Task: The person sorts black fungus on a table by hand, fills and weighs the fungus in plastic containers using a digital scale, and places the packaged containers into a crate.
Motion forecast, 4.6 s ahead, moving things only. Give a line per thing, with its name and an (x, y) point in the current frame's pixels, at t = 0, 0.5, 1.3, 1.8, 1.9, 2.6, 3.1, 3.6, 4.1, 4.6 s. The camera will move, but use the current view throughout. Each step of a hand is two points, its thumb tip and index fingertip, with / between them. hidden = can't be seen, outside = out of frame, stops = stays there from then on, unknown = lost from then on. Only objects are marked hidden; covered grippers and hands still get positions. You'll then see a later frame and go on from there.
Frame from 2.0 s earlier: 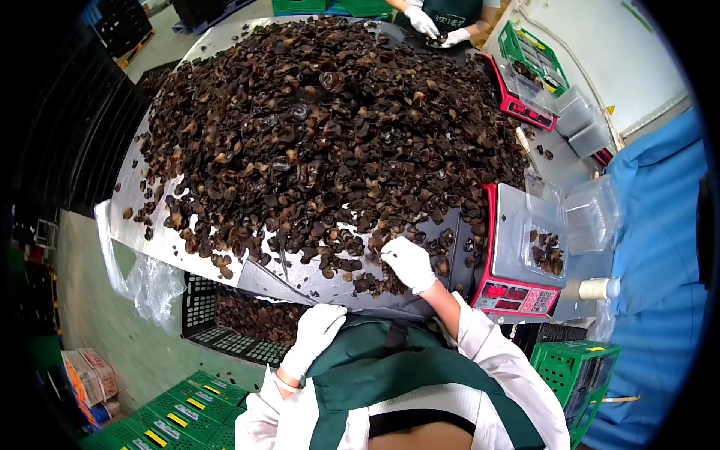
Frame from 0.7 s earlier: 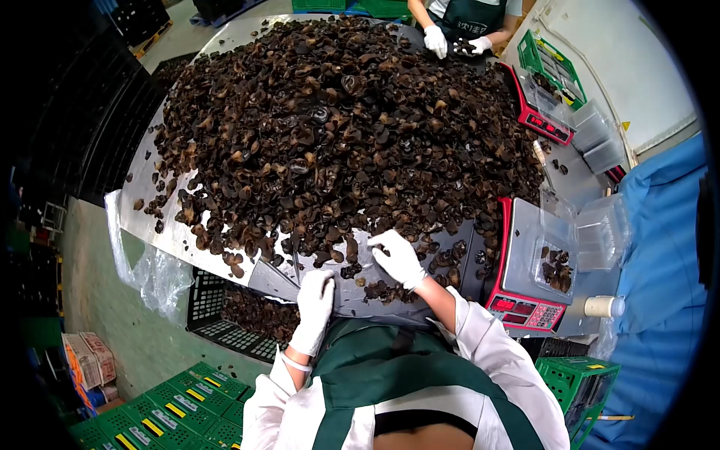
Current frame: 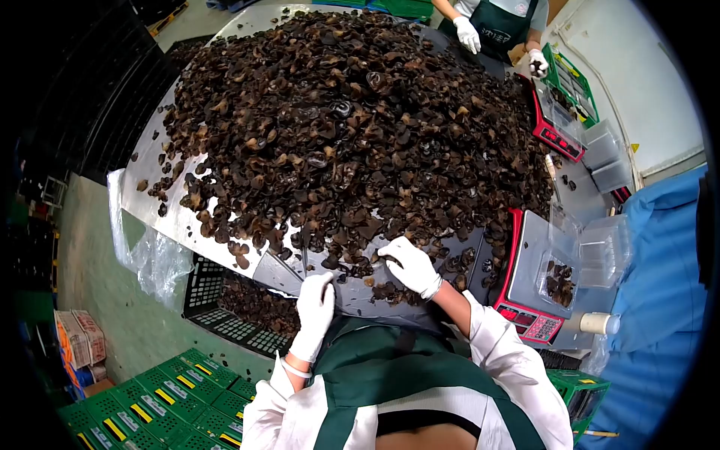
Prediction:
handful of black fungus: hidden hidden (406, 276) (519, 279) (546, 275) hidden hidden hidden hidden hidden
handful of black fungus: hidden hidden hidden hidden hidden hidden hidden hidden (432, 264) (458, 269)
left hand: (329, 286)/(330, 274) (336, 277)/(335, 261) (369, 245)/(380, 237) (527, 270)/(527, 258) (532, 263)/(531, 248) (367, 304)/(359, 299) (416, 303)/(413, 296) (356, 280)/(359, 275) (382, 303)/(387, 287) (365, 276)/(375, 271)
right hand: (389, 260)/(380, 253) (356, 245)/(353, 233) (432, 246)/(399, 245) (526, 261)/(513, 250) (562, 263)/(553, 252) (511, 294)/(517, 278) (448, 302)/(449, 288) (437, 281)/(441, 254) (423, 267)/(422, 256) (473, 258)/(458, 248)

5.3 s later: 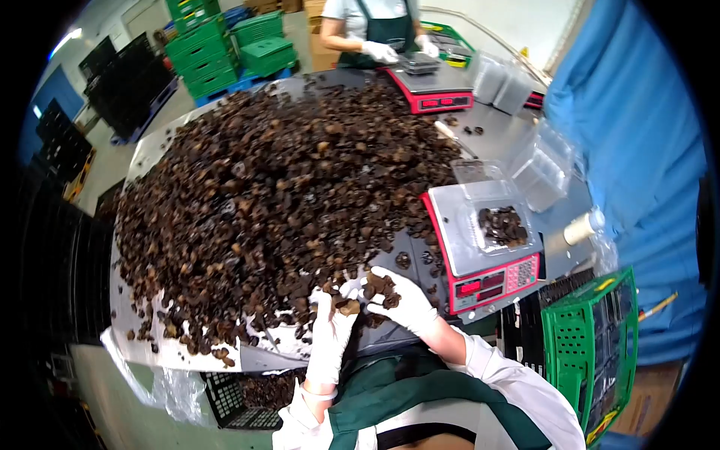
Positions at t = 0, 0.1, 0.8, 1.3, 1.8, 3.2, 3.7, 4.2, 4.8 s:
handful of black fungus: (378, 290) (391, 294) (512, 222) hidden hidden hidden hidden hidden hidden
left hand: (324, 294)/(339, 287) (339, 285)/(355, 280) (490, 225)/(483, 205) (421, 319)/(420, 311) (384, 311)/(378, 304) (338, 343)/(335, 332) (262, 357)/(249, 347) (295, 313)/(283, 298) (301, 330)/(289, 320)
right hand: (379, 296)/(372, 274) (398, 288)/(386, 275) (532, 197)/(519, 199) (538, 210)/(522, 213) (404, 307)/(404, 294) (366, 328)/(358, 317) (358, 319)/(356, 318) (307, 291)/(295, 284) (375, 292)/(367, 282)

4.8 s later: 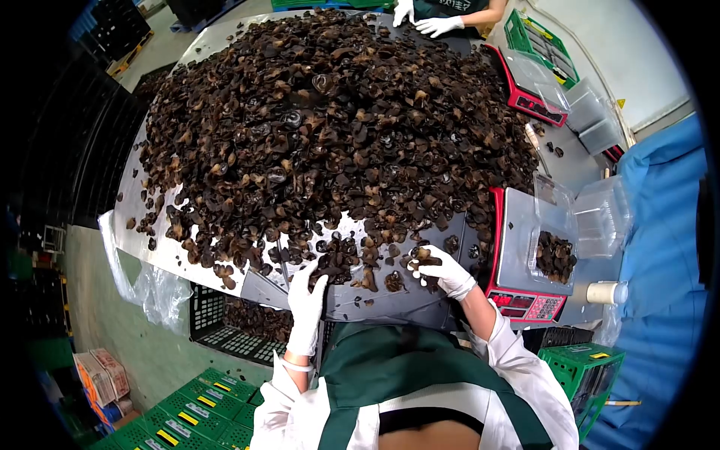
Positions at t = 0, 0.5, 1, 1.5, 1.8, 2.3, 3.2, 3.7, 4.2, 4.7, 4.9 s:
handful of black fungus: hidden hidden hidden hidden hidden hidden hidden hidden hidden (329, 258) (355, 252)
left hand: (324, 278)/(315, 263) (351, 284)/(351, 265) (302, 286)/(301, 277) (322, 264)/(321, 258) (266, 276)/(274, 271) (311, 277)/(303, 272) (315, 292)/(307, 281) (266, 282)/(262, 280) (274, 281)/(270, 280) (277, 279)/(265, 263) (279, 262)/(275, 251)
right hand: (419, 268)/(412, 253) (368, 273)/(367, 259) (435, 254)/(422, 249) (397, 255)/(397, 251) (414, 266)/(412, 267) (396, 277)/(397, 273) (340, 270)/(339, 258) (311, 256)/(310, 247) (293, 265)/(283, 255) (322, 234)/(315, 228) (366, 224)/(347, 221)

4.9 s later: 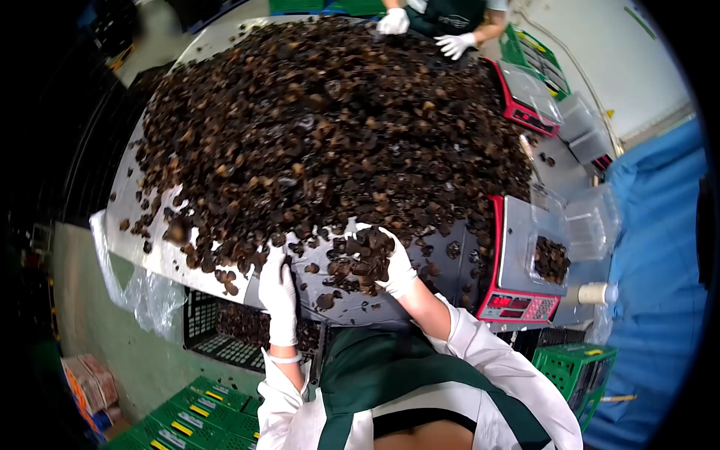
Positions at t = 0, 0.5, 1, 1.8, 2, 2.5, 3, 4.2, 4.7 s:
clear plastic clamshell container: (549, 252) (549, 252) (549, 252) (532, 249) (533, 254) (543, 257) (546, 258) (526, 264) (513, 312)
handful of black fungus: (367, 256) (448, 255) (559, 252) hidden hidden hidden hidden hidden hidden
left hand: (286, 267)/(282, 256) (414, 244)/(420, 235) (541, 245)/(542, 229) (494, 262)/(494, 247) (529, 265)/(532, 247) (503, 249)/(502, 243) (524, 278)/(526, 259) (517, 276)/(512, 271) (510, 271)/(522, 266)
right hand: (378, 229)/(360, 226) (474, 239)/(458, 226) (573, 257)/(575, 244) (567, 259)/(570, 250) (562, 269)/(566, 259) (575, 269)/(580, 260) (571, 266)/(572, 264) (553, 295)/(546, 297) (553, 311)/(568, 292)

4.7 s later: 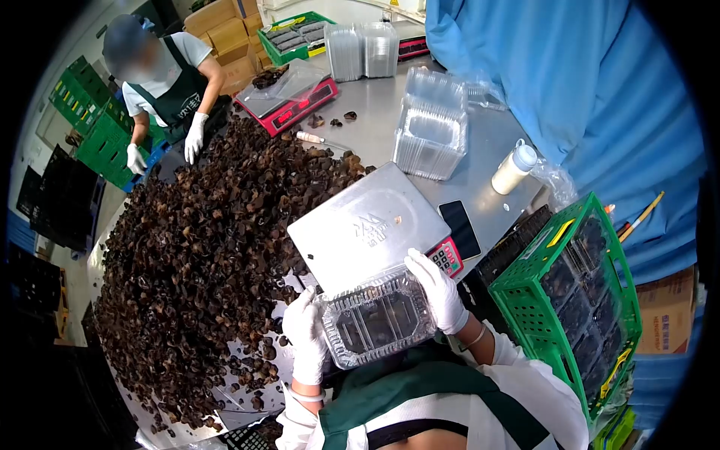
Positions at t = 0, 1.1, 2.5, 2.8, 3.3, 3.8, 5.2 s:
clear plastic clamshell container: (377, 319) (603, 242) hidden hidden hidden hidden hidden
handful of black fungus: hidden hidden hidden hidden hidden (332, 278) (388, 252)
left hand: (316, 306)/(313, 298) (377, 293)/(379, 284) (270, 358)/(259, 351) (273, 363)/(268, 352) (306, 370)/(299, 359) (293, 321)/(288, 301) (247, 365)/(230, 355)
right hand: (416, 287)/(409, 260) (607, 226)/(613, 218) (355, 310)/(344, 286) (291, 313)/(275, 293) (301, 327)/(291, 317) (329, 294)/(322, 282) (260, 324)/(252, 315)

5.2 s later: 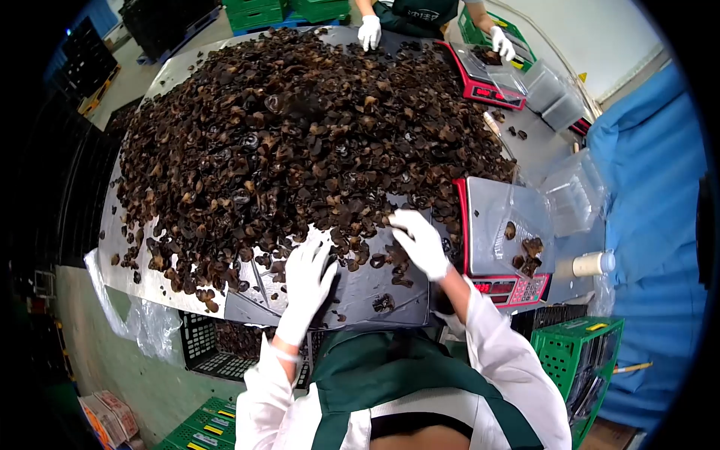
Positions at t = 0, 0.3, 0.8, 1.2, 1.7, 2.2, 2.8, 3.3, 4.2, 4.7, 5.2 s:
handful of black fungus: hidden hidden hidden (411, 247) (433, 260) (419, 295) (402, 295) hidden hidden (566, 237) (526, 247)
left hand: (335, 266)/(328, 244) (350, 252)/(354, 230) (337, 286)/(343, 272) (374, 260)/(379, 239) (368, 250)/(366, 241) (298, 278)/(300, 272) (329, 332)/(334, 331) (319, 333)/(320, 325) (346, 322)/(335, 299) (285, 341)/(281, 331) (282, 351)/(277, 345)
right hand: (391, 236)/(390, 223) (361, 255)/(361, 235) (415, 265)/(414, 252) (405, 257)/(407, 233) (436, 242)/(428, 247) (409, 297)/(413, 291) (388, 302)/(386, 298) (348, 277)/(348, 269) (364, 310)/(343, 289) (557, 238)/(558, 224) (546, 245)/(546, 234)

